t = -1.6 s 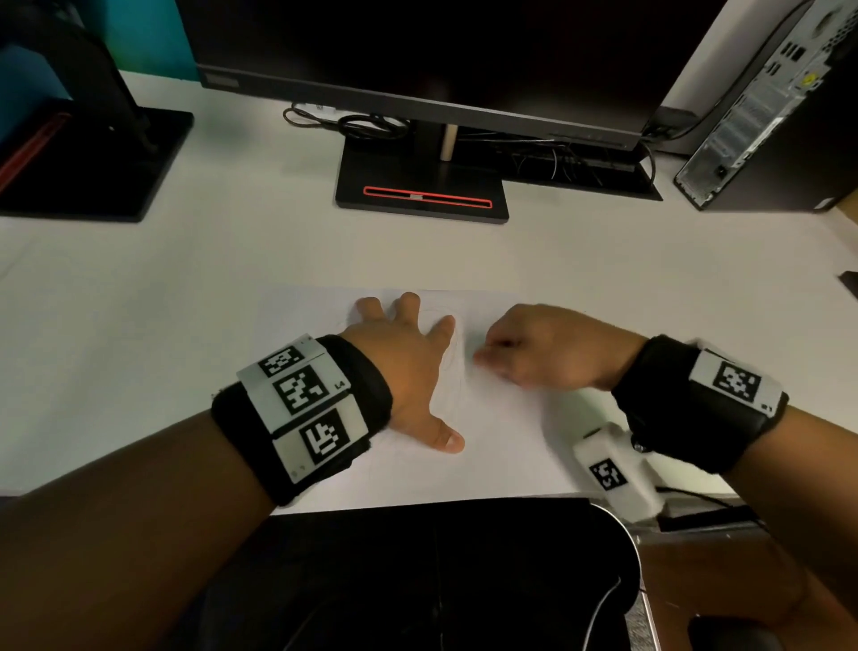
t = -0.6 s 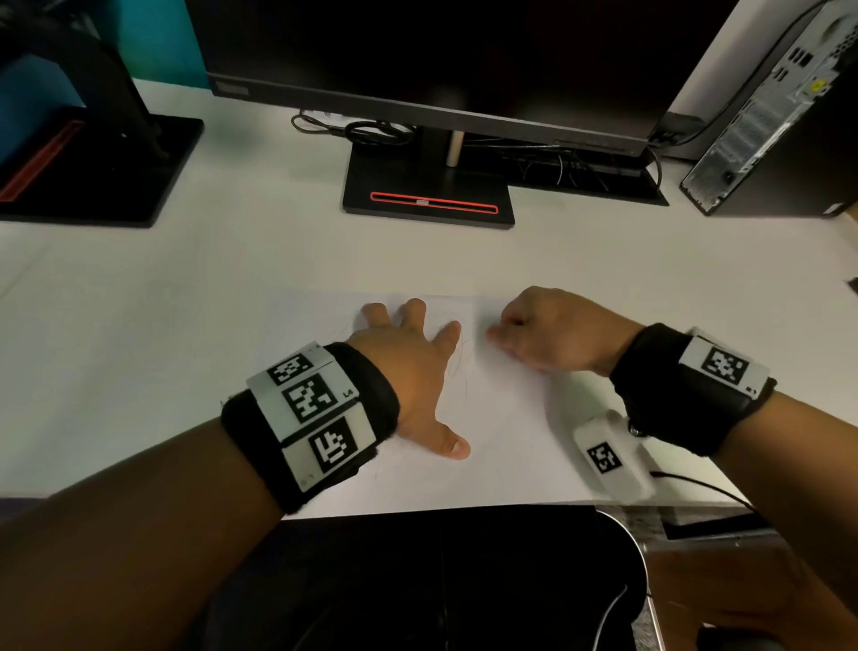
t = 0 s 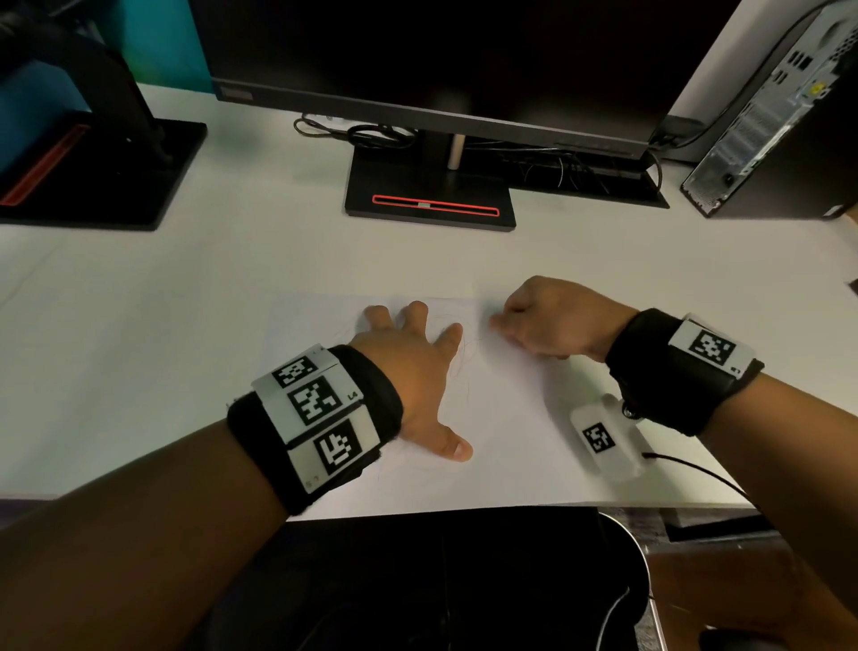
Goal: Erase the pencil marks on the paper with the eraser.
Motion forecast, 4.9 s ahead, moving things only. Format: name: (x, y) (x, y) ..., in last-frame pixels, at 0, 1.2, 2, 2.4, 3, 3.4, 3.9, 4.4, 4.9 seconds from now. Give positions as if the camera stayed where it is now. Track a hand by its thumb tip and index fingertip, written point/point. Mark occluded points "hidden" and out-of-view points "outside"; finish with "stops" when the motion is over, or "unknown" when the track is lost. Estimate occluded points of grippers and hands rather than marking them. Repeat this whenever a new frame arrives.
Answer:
small white eraser: hidden hidden hidden hidden hidden hidden (450, 375) (456, 381) (470, 368)
left hand: (465, 452)/(452, 325) (466, 451)/(438, 321) stops
right hand: (495, 317)/(527, 343) (478, 320)/(515, 347) (457, 345)/(498, 366) (457, 334)/(501, 355) (460, 346)/(504, 363) (458, 342)/(500, 360) (449, 370)/(493, 384) (455, 382)/(500, 394) (467, 366)/(510, 381)

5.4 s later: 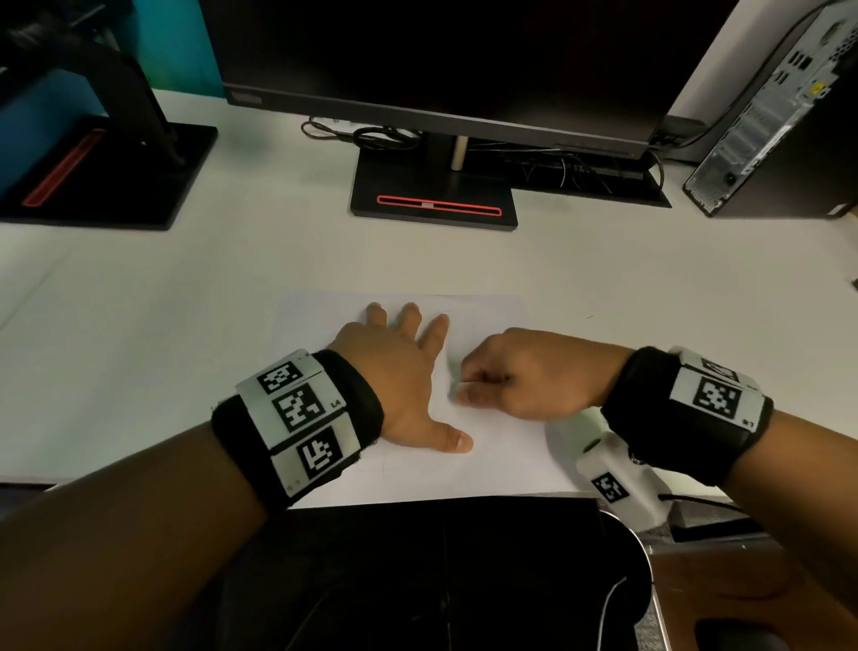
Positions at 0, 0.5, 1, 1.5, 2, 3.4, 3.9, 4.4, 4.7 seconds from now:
small white eraser: (457, 388) (469, 376) (442, 418) (458, 383) (446, 409) hidden hidden hidden hidden
left hand: (469, 442)/(442, 317) (438, 476)/(441, 332) (441, 474)/(443, 333) (444, 473)/(441, 332) (443, 475)/(441, 333) (446, 470)/(438, 332) (447, 471)/(439, 332) (444, 472)/(423, 328) (447, 470)/(408, 324)
right hand: (455, 389)/(503, 399) (463, 380)/(508, 393) (441, 414)/(490, 425) (454, 380)/(497, 400) (443, 408)/(492, 423) (445, 362)/(486, 383) (429, 391)/(471, 413) (429, 373)/(470, 396) (429, 365)/(472, 385)

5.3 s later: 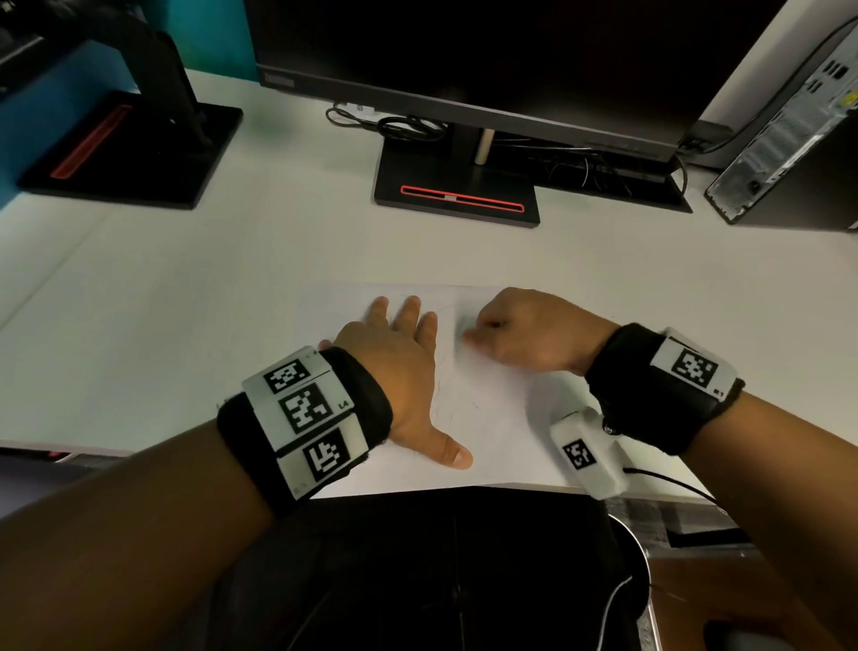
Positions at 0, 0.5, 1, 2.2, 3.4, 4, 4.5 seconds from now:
right hand: (465, 330)/(508, 351) (452, 344)/(497, 364) (451, 332)/(495, 353) (466, 308)/(508, 327) (475, 321)/(515, 339) (482, 325)/(522, 340) (494, 319)/(531, 337)

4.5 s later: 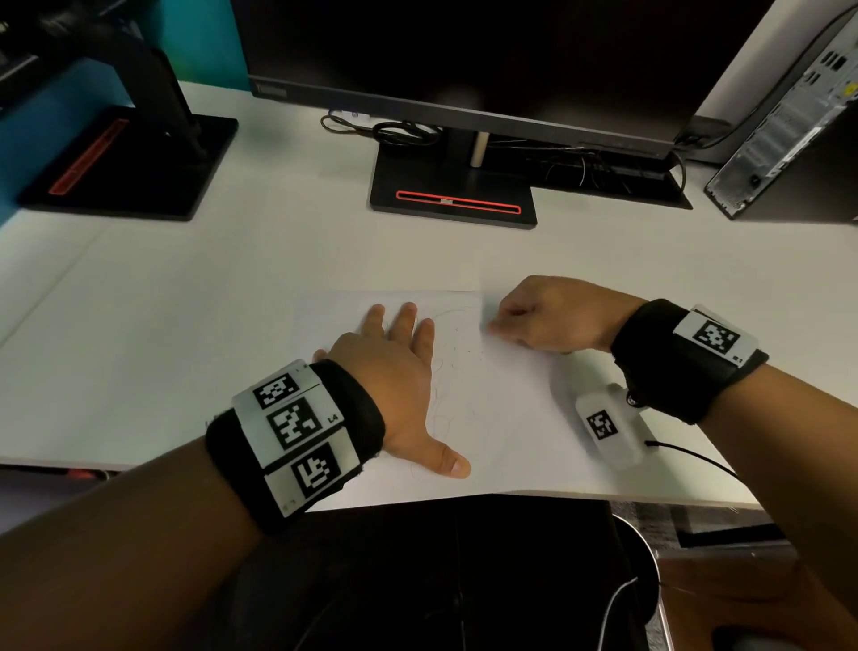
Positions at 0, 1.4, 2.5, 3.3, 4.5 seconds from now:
left hand: (467, 474)/(425, 322) (473, 399)/(432, 325) (469, 386)/(463, 286) stops
right hand: (491, 323)/(529, 340) (486, 304)/(506, 332) (482, 298)/(512, 328) (471, 298)/(498, 327) (459, 294)/(494, 324)

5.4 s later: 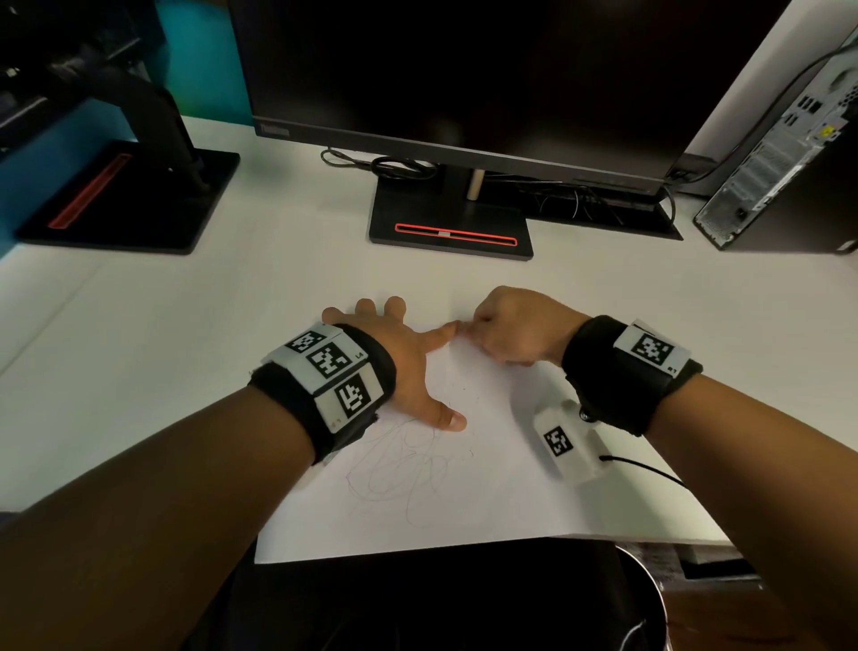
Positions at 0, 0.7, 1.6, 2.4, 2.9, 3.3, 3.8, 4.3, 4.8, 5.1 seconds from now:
small white eraser: hidden (469, 378) (607, 318) (428, 379) (481, 345) (520, 307) (606, 302) (532, 347) (487, 365) (499, 335)
left hand: (469, 424)/(455, 321) (389, 489)/(428, 335) (380, 511)/(423, 343) (383, 513)/(405, 330) (427, 487)/(420, 369) (423, 495)/(403, 360) (441, 490)/(426, 344) (459, 476)/(435, 349) stops
right hand: (456, 322)/(490, 354) (460, 377)/(468, 398) (605, 313)/(593, 321) (429, 359)/(404, 398) (480, 330)/(488, 349) (521, 303)/(509, 320) (602, 302)/(592, 314) (534, 340)/(538, 361) (486, 366)/(528, 375) (498, 334)/(544, 343)

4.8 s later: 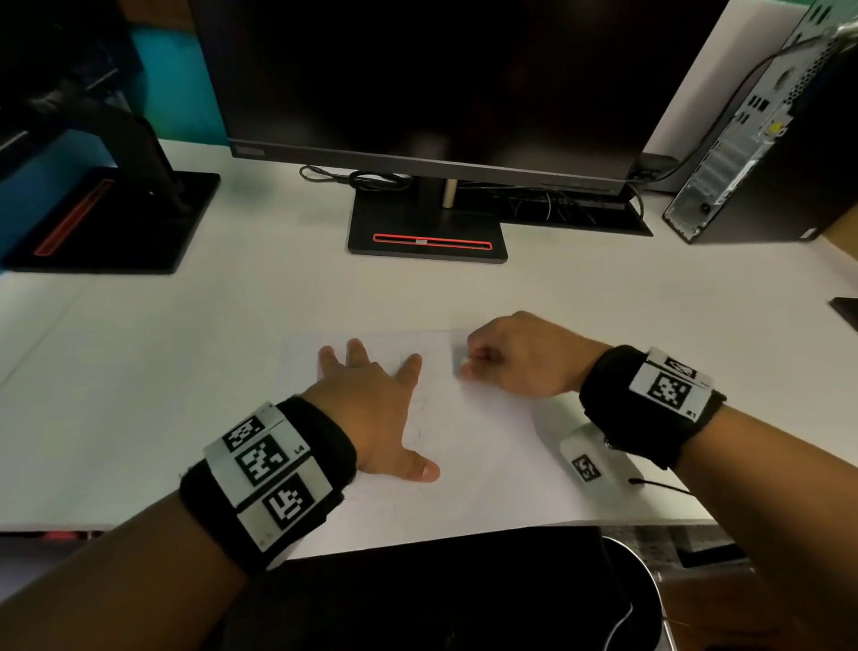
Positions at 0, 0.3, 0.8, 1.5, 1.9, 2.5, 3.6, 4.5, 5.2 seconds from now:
small white eraser: (464, 365) (475, 336) (455, 364) (486, 355) (499, 366) (538, 341) (524, 413) (586, 339) (469, 449)
white paper sheet with pencil marks: (413, 434) (413, 434) (413, 434) (413, 434) (413, 434) (413, 434) (413, 433) (412, 436) (403, 419)
left hand: (439, 472)/(413, 353) (438, 473)/(413, 352) (435, 473)/(411, 354) (435, 477)/(411, 355) (435, 476)/(412, 355) (436, 478)/(413, 356) (416, 506)/(407, 356) (406, 518)/(412, 361) (418, 501)/(443, 393)
right hand: (463, 366)/(503, 372) (474, 335)/(517, 341) (455, 364)/(494, 373) (480, 355)/(522, 365) (495, 370)/(540, 376) (535, 345)/(577, 359) (522, 413)/(570, 432) (580, 334)/(575, 345) (465, 455)/(471, 457)

